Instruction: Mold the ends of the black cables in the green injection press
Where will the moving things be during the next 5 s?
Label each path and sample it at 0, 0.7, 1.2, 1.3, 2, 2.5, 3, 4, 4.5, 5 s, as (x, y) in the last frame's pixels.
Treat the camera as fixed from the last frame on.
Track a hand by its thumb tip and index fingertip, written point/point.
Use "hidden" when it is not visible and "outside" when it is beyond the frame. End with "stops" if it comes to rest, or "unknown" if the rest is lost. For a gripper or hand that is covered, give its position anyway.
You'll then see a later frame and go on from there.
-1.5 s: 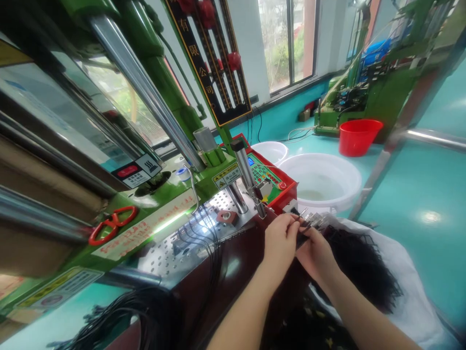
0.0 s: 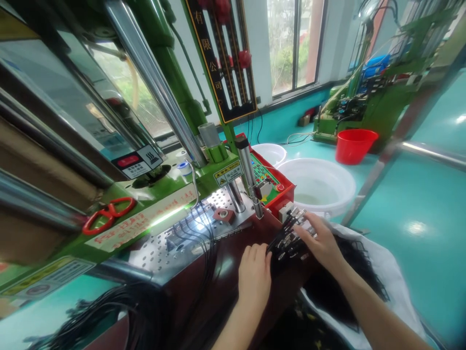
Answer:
large bunch of black cables with bare metal plugs: (288, 243) (289, 246) (289, 260) stops
left hand: (267, 253)/(270, 248) (273, 254)/(276, 254) (283, 217)/(285, 220) (283, 218)/(284, 221) (285, 234)/(286, 241) (276, 233)/(278, 238) (277, 235)/(278, 239) (273, 232)/(276, 240) (279, 234)/(283, 239) (282, 226)/(286, 231)
right hand: (298, 226)/(297, 217) (282, 217)/(283, 223) (301, 202)/(298, 194) (306, 200)/(303, 194) (289, 230)/(285, 228) (277, 230)/(274, 228) (277, 231)/(274, 230) (276, 232)/(274, 232) (286, 233)/(290, 241) unknown

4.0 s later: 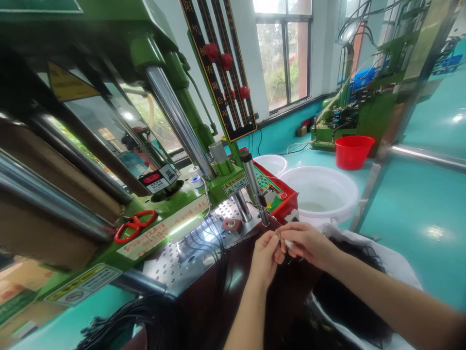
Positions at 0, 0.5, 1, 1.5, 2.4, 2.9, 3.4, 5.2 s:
small bunch of black cables with metal plugs: hidden hidden hidden hidden (277, 245) (299, 255) (282, 276) hidden
left hand: (279, 234)/(282, 242) (285, 236)/(289, 241) (287, 229)/(291, 234) (284, 274)/(275, 260) (258, 272)/(262, 275) (292, 313)/(299, 326) (292, 281)/(303, 293) unknown
right hand: (282, 234)/(279, 234) (291, 235)/(295, 242) unknown

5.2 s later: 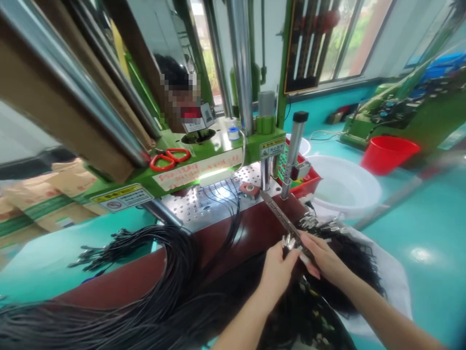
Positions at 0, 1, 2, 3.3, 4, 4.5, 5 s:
right hand: (300, 235)/(291, 238) (302, 236)/(290, 230) (304, 239)/(292, 229) (300, 245)/(288, 232) stops

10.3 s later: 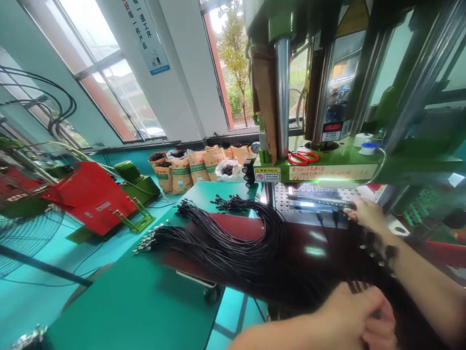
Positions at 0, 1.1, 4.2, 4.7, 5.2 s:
small bunch of black cables with molded plugs: (349, 289) (251, 206) hidden hidden hidden
left hand: (381, 284)/(373, 300) (248, 196)/(245, 209) unknown

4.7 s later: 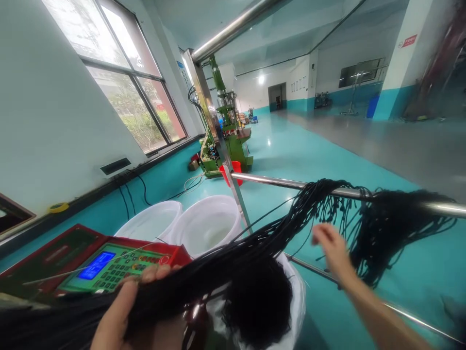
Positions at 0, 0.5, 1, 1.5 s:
thick bundle of black cables with molded ends: (238, 246) (241, 248) (308, 197) (313, 209)
right hand: (318, 224)/(310, 223) (286, 201)/(269, 189) (304, 179)/(296, 173) (308, 201)/(304, 198)

